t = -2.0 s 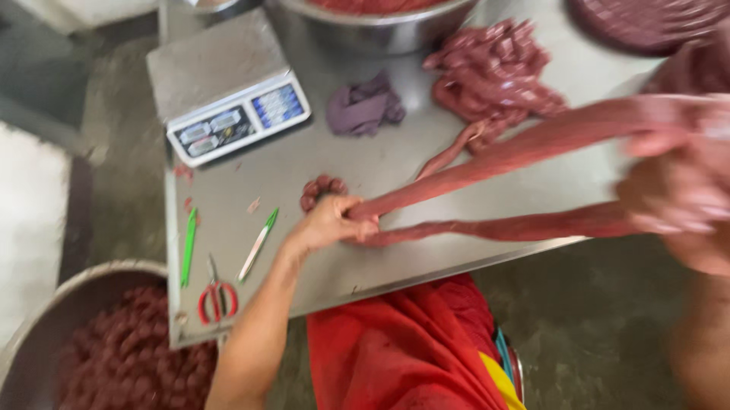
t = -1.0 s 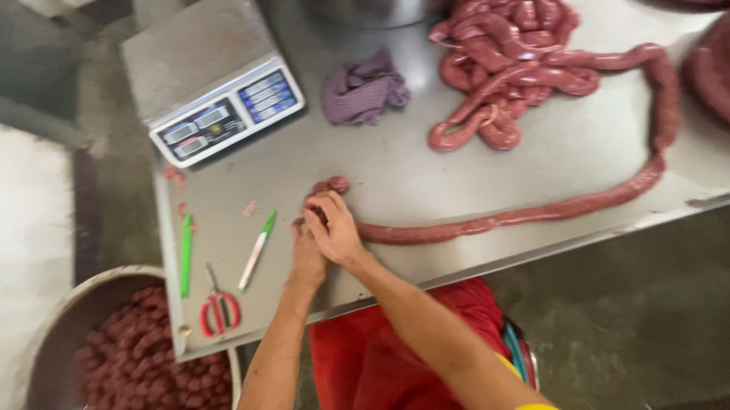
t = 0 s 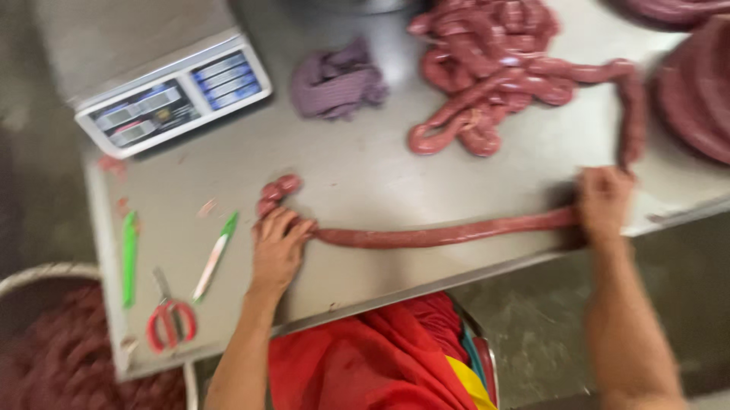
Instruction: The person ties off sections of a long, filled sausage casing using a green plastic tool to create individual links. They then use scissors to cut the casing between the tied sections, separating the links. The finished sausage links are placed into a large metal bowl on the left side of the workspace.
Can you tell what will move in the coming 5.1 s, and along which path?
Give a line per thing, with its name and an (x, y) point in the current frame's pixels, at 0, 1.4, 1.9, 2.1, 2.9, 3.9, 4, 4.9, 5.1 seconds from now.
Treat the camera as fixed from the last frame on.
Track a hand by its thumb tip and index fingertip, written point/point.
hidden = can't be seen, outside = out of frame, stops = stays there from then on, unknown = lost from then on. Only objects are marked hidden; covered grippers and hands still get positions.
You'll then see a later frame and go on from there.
long filled sausage casing: (468, 232) (454, 259) (453, 256) (453, 255) (443, 263) (462, 256) (456, 252) (445, 258) (453, 258)
green plastic needle wound with white string: (216, 256) (216, 256) (216, 256) (216, 256) (222, 247) (277, 287) (299, 263) (303, 266) (257, 223)
left hand: (307, 236)/(313, 221) (222, 211)/(223, 210) (336, 230)/(335, 224) (334, 230)/(335, 227) (232, 265)/(215, 251) (287, 290)/(285, 274) (315, 258)/(306, 238) (313, 261)/(313, 245) (295, 228)/(290, 217)
right hand: (586, 171)/(594, 191) (370, 263)/(378, 245) (371, 253)/(376, 247) (370, 253)/(375, 245) (369, 258)/(368, 224) (340, 240)/(340, 218) (344, 249)/(339, 226) (351, 268)/(335, 256) (343, 254)/(353, 236)

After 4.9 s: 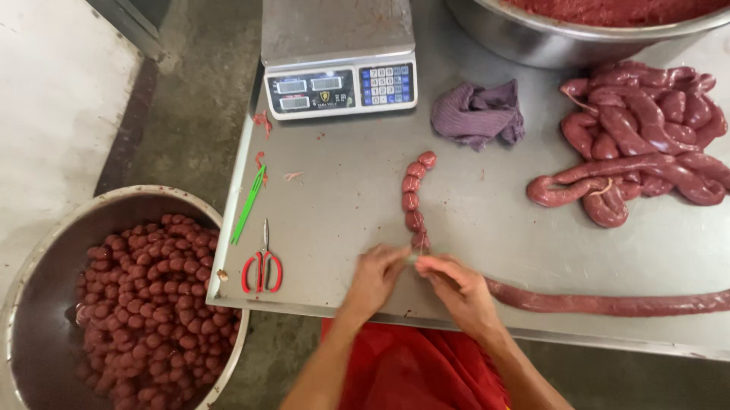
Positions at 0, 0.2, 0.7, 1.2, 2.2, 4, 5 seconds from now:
long filled sausage casing: (536, 302) (537, 306) (530, 302) (542, 302) (552, 305) (555, 300) (559, 300)
green plastic needle wound with white string: (408, 259) (375, 207) (299, 266) outside (398, 254) (170, 287) (191, 291)
left hand: (400, 261)/(406, 246) (391, 227)/(390, 215) (287, 386)/(312, 388) (254, 409)/(282, 395) (405, 260)/(412, 244) (262, 299)/(277, 303) (281, 284)/(303, 286)
right hand: (436, 279)/(426, 263) (427, 265)/(442, 252) (419, 263)/(434, 259) (423, 255)/(430, 257) (447, 252)/(450, 247) (446, 248)/(450, 250) (448, 259)/(457, 258)

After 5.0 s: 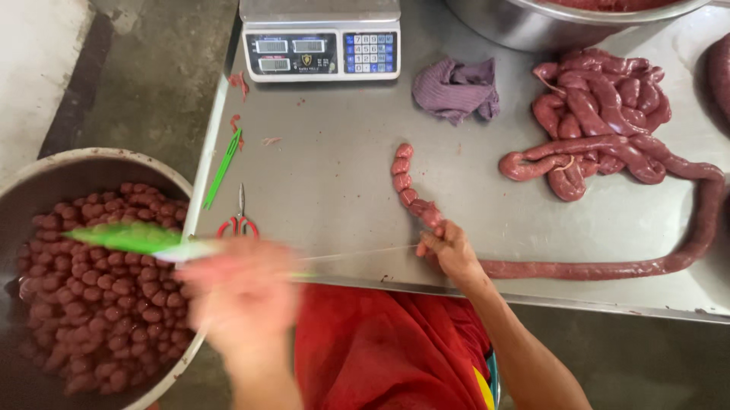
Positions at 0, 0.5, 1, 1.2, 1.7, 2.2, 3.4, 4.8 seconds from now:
long filled sausage casing: (519, 270) (530, 282) (476, 248) (490, 252) (466, 248) (471, 251) (461, 248) (472, 244)
green plastic needle wound with white string: (165, 246) (401, 161) (367, 121) (286, 176) (375, 157) (390, 166) (375, 232) (411, 191)
left hand: (255, 258)/(278, 260) (408, 172)/(384, 164) (351, 157)/(353, 134) (289, 211)/(278, 179) (375, 182)/(366, 171) (360, 192)/(366, 180) (376, 248)/(385, 243) (382, 209)/(377, 190)
right hand: (418, 237)/(426, 236) (436, 270)/(440, 263) (356, 228)/(365, 192) (349, 223)/(343, 204) (363, 232)/(364, 209) (372, 228)/(370, 210) (360, 223)/(375, 214) (386, 237)/(389, 217)

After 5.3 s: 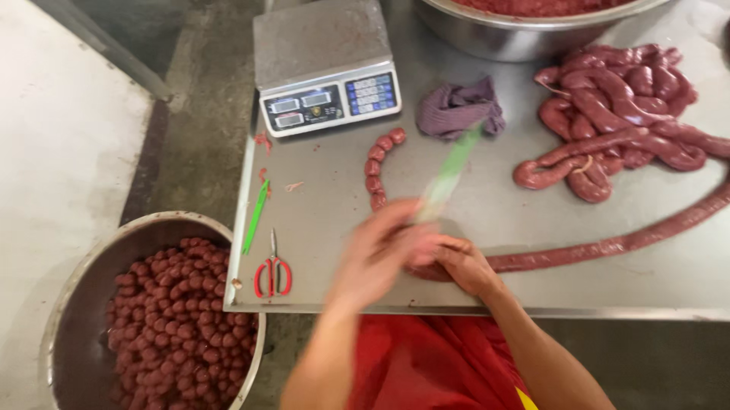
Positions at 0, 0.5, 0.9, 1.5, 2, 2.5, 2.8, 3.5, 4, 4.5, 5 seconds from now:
long filled sausage casing: (513, 262) (492, 266) (494, 265) (517, 261) (512, 268) (507, 265) (514, 271) (504, 266) (542, 253) (482, 278) (515, 266)
green plastic needle wound with white string: (441, 186) (374, 219) outside (308, 280) (465, 212) (372, 265) (397, 227) (360, 358) (385, 295) (453, 227) (424, 178)
left hand: (416, 237)/(421, 221) (384, 234)/(383, 228) (306, 377)/(320, 380) (302, 307)/(303, 297) (460, 228)/(450, 219) (365, 268)/(365, 261) (409, 252)/(403, 231) (348, 370)/(363, 348) (376, 311)/(378, 286) (381, 184)/(386, 171) (411, 214)/(412, 203)
right hand: (437, 251)/(427, 244) (405, 263)/(414, 248) (408, 259)/(420, 253) (423, 247)/(425, 240) (428, 280)/(424, 255) (435, 278)/(426, 258) (431, 262)/(430, 246) (421, 271)/(425, 265) (464, 266)/(467, 248) (400, 271)/(404, 258) (451, 254)/(435, 251)

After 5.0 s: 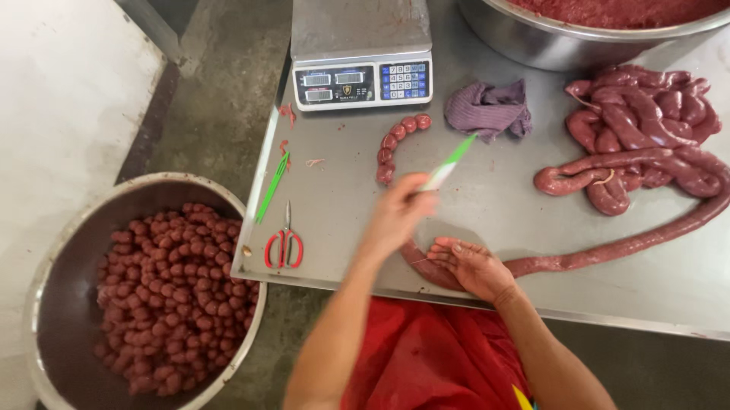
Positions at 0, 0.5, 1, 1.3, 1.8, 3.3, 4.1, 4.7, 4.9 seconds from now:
long filled sausage casing: (519, 266) (483, 277) (486, 276) (494, 281) (501, 273) (497, 270) (488, 278) (510, 259) (513, 271)
green plastic needle wound with white string: (445, 169) (369, 198) (366, 293) (280, 303) (415, 262) (395, 281) (435, 223) (442, 180) (383, 233)
left hand: (426, 203)/(428, 192) (386, 227)/(385, 210) (375, 295)/(379, 287) (332, 298)/(339, 280) (403, 276)/(405, 246) (401, 291)/(413, 279) (407, 230)/(404, 212) (435, 203)/(437, 194) (373, 240)/(376, 234)
right hand: (458, 248)/(441, 244) (409, 259)/(420, 243) (407, 257)/(421, 252) (408, 257)/(414, 255) (430, 266)/(434, 253) (422, 264)/(425, 265) (419, 269)/(426, 257) (456, 243)/(439, 240) (460, 252)/(444, 246)

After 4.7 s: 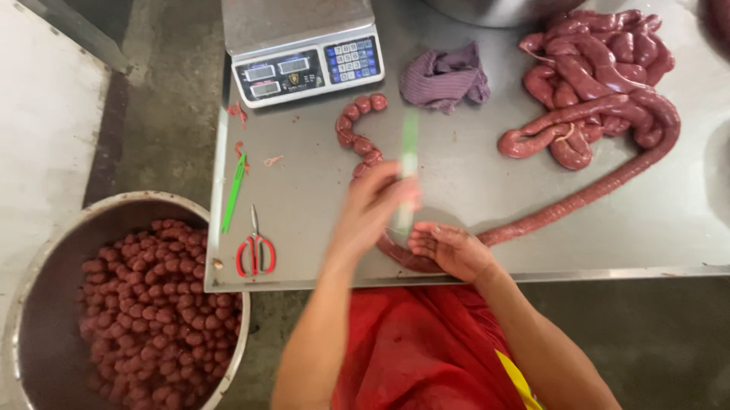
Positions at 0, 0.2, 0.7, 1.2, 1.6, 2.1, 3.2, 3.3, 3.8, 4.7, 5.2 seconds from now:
long filled sausage casing: (490, 238) (494, 250) (465, 257) (463, 256) (474, 257) (488, 253) (489, 246) (485, 247) (482, 255) (486, 247) (502, 239)
green plastic needle wound with white string: (407, 171) (359, 232) (327, 218) outside outside (353, 335) (112, 346) (126, 333) (373, 242) (133, 331) (404, 245)
left hand: (405, 195)/(406, 185) (350, 240)/(352, 234) (339, 218)/(342, 215) outside outside (347, 348)/(347, 346) (157, 347)/(184, 349) (174, 344)/(189, 347) (370, 269)/(368, 249) (223, 330)/(240, 329) (401, 255)/(400, 238)
right hand: (436, 229)/(419, 229) (441, 239)/(425, 234) (389, 258)/(404, 240) (389, 256)/(398, 247) (393, 247)/(401, 242) (418, 235)/(416, 240) (411, 230)/(412, 233) (413, 229)/(414, 231) (412, 241)/(410, 237) (415, 231)/(423, 234) (446, 250)/(448, 218)

